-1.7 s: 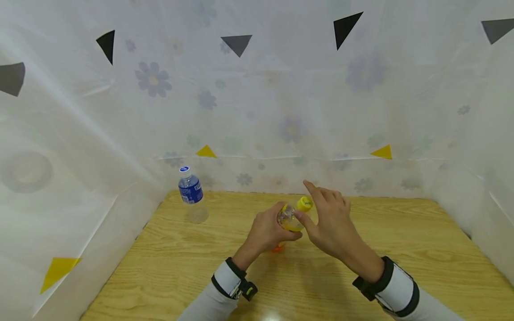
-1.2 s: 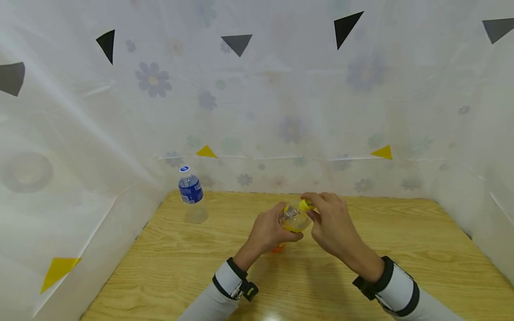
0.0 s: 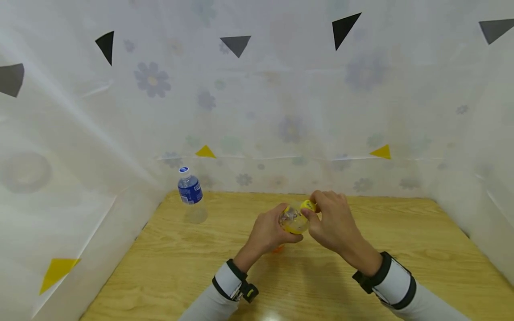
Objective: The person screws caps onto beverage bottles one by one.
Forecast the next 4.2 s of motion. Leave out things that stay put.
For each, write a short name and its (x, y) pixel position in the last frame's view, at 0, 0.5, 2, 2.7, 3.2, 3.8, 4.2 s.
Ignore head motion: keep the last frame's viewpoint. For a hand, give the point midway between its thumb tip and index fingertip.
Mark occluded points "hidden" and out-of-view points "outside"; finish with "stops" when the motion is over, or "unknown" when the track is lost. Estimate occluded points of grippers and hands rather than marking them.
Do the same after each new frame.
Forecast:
clear bottle with yellow-orange label: (291, 225) (289, 225) (290, 225) (290, 226) (290, 225) (254, 193) (225, 190)
yellow bottle cap: (308, 205) (306, 206) (307, 206) (307, 207) (307, 206) (258, 165) (221, 163)
left hand: (301, 226) (299, 225) (300, 224) (300, 224) (300, 224) (262, 186) (231, 182)

